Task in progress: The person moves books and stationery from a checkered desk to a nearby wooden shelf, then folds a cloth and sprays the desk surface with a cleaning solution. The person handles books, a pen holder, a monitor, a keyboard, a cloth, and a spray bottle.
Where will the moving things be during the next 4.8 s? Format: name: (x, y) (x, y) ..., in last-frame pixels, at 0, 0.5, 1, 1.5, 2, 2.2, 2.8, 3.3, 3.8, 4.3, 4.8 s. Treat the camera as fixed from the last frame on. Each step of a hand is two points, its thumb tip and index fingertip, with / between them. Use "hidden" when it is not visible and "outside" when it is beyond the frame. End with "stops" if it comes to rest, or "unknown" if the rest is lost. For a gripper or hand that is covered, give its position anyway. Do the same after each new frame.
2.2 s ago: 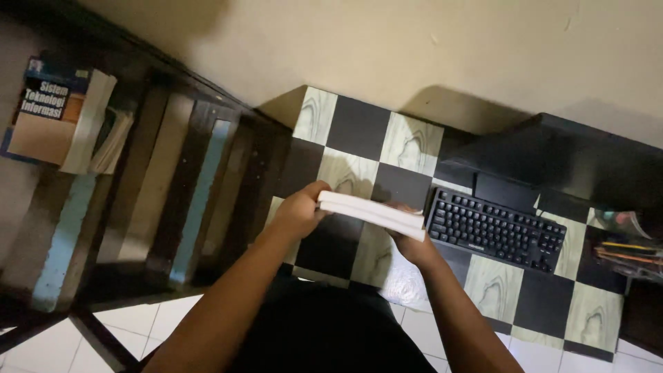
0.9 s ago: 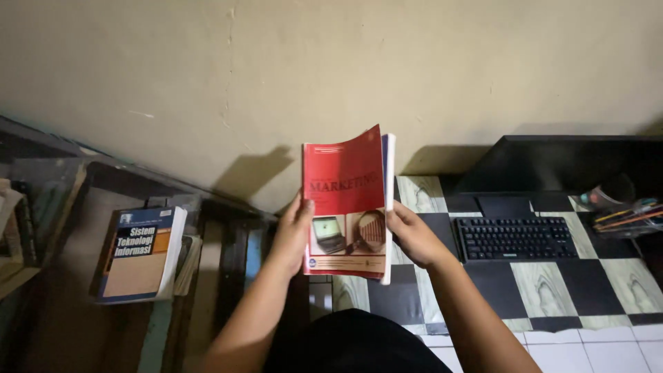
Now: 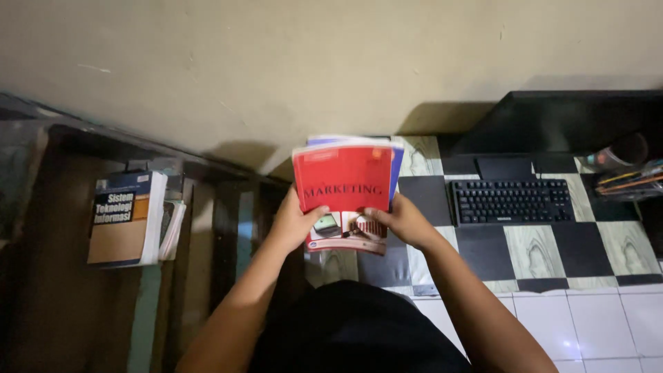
red Marketing book: (344, 197) (357, 212) (352, 221) (290, 255) (169, 246) (153, 239) (131, 249) (85, 233) stops
blue Penjualan book: (394, 161) (357, 195) (352, 202) hidden hidden hidden hidden hidden hidden hidden hidden
left hand: (324, 207)/(311, 181) (327, 217)/(321, 196) (322, 229)/(315, 208) (285, 279)/(273, 250) (169, 258)/(168, 251) (160, 249)/(157, 251) (148, 268)/(124, 271) (275, 299)/(274, 285) (393, 297)/(394, 283) (649, 327)/(647, 303) (626, 252)/(621, 230)
right hand: (370, 209)/(367, 198) (371, 224)/(368, 214) (372, 236)/(367, 228) (328, 227)/(323, 234) (229, 216)/(231, 211) (218, 235)/(219, 235) (228, 248)/(233, 242) (315, 269)/(315, 260) (558, 355)/(551, 335) outside outside

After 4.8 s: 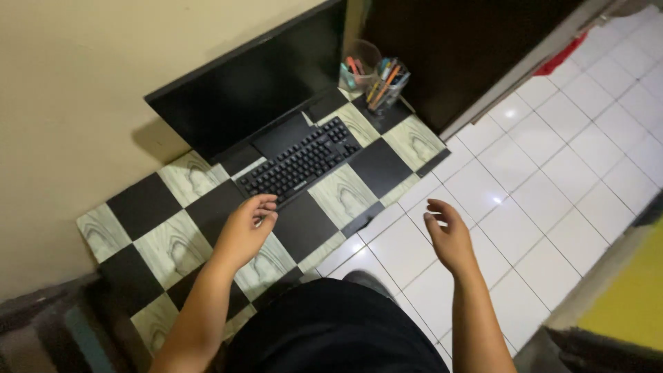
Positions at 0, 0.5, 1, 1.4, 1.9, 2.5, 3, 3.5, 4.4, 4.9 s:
clear pen holder with pens: (386, 87) (386, 87) (412, 81) (417, 106) (402, 123) (335, 256) outside outside outside outside
left hand: (275, 217)/(275, 200) (290, 177)/(284, 166) (343, 166)/(335, 153) (414, 148)/(375, 101) (410, 158)/(352, 120) (356, 268)/(275, 242) outside outside outside outside
right hand: (426, 216)/(429, 203) (425, 138)/(431, 115) (414, 103)/(415, 99) (428, 128)/(429, 121) (425, 154)/(404, 106) (343, 259)/(308, 235) outside outside outside outside

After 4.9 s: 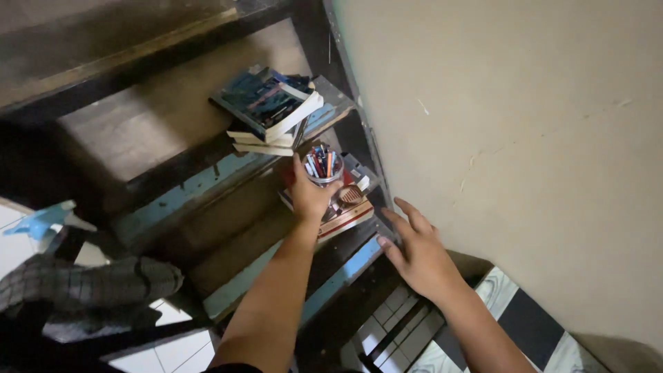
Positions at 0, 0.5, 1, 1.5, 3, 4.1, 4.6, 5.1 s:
clear pen holder with pens: (323, 169) (290, 169) stops
left hand: (339, 185)/(295, 156) (346, 216)/(310, 191) (340, 241)/(335, 222) (485, 342)/(494, 322) outside outside outside outside
right hand: (382, 242)/(385, 210) (382, 239)/(387, 212) (433, 282)/(445, 253) outside outside outside outside outside

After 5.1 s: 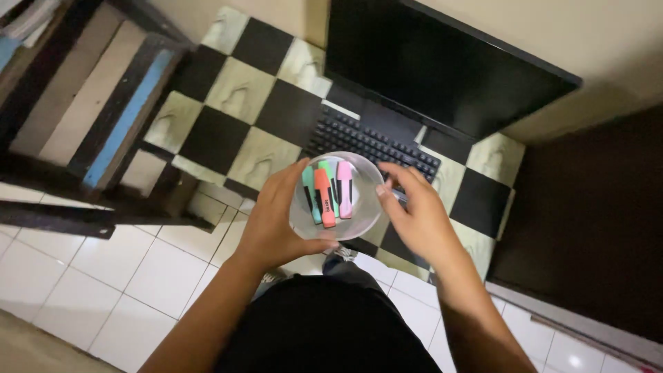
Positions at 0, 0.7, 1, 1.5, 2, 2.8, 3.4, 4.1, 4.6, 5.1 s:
clear round tub of highlighters: (336, 196) (198, 219) (205, 217) (168, 215) (162, 225) (156, 228) (161, 230) (159, 195) (107, 110) (7, 39)
orange highlighter: (324, 197) (199, 208) (199, 209) (199, 236) (172, 218) (170, 220) (168, 213) (162, 198) (122, 120) (34, 57)
left hand: (332, 249)/(304, 161) (233, 258)/(165, 204) (238, 255)/(166, 204) (212, 248)/(120, 206) (214, 258)/(123, 211) (207, 258)/(110, 206) (214, 260)/(119, 202) (210, 225)/(116, 170) (162, 156)/(53, 85) (91, 92)/outside
right hand: (380, 190)/(380, 169) (211, 231)/(206, 192) (210, 222)/(193, 186) (206, 235)/(201, 212) (180, 231)/(175, 203) (181, 225)/(169, 187) (174, 225)/(180, 207) (244, 195)/(215, 160) (212, 133)/(179, 89) (181, 99)/(126, 39)

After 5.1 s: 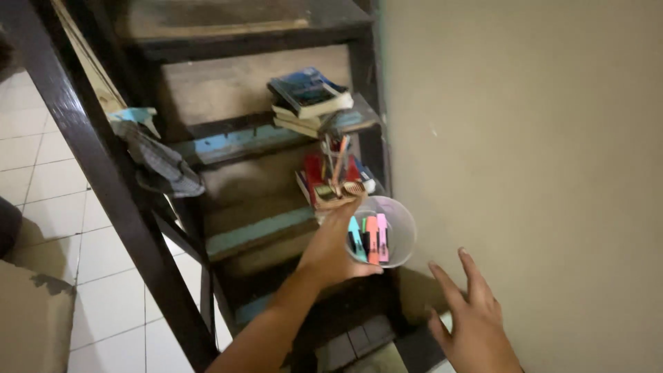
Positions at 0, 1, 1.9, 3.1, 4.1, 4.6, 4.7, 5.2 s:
clear round tub of highlighters: (378, 232) (334, 80) (338, 65) hidden hidden hidden hidden hidden
orange highlighter: (373, 239) (331, 87) hidden hidden hidden hidden hidden hidden
left hand: (377, 271)/(358, 196) (350, 87)/(318, 68) (400, 257)/(393, 225) outside outside outside outside outside
right hand: (429, 315)/(430, 261) (400, 202)/(400, 158) (433, 277)/(433, 233) outside outside outside outside outside

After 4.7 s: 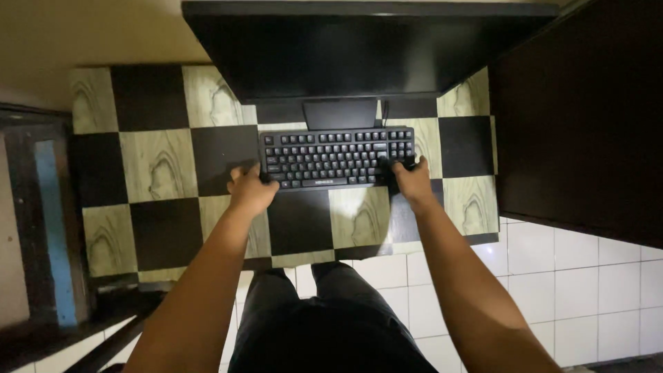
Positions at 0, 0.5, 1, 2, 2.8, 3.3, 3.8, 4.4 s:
black keyboard: (338, 159) (341, 180) (336, 227) (336, 227) (336, 227) (336, 227) (336, 227) (357, 188)
black computer monitor: (354, 52) (354, 52) (354, 52) (285, 98) (327, 84) (345, 72) stops
left hand: (276, 186)/(263, 166) (271, 207)/(267, 184) (257, 174)/(239, 161) (49, 72)/(71, 63) (115, 51)/(124, 30) (174, 26)/(177, 12) (262, 215)/(253, 210) (302, 215)/(285, 202)
right hand: (396, 163)/(420, 156) (403, 193)/(414, 187) (443, 160)/(440, 158) (445, 65)/(434, 50) (515, 63)/(506, 44) (529, 56)/(528, 48) (423, 192)/(418, 202) (419, 192)/(415, 190)

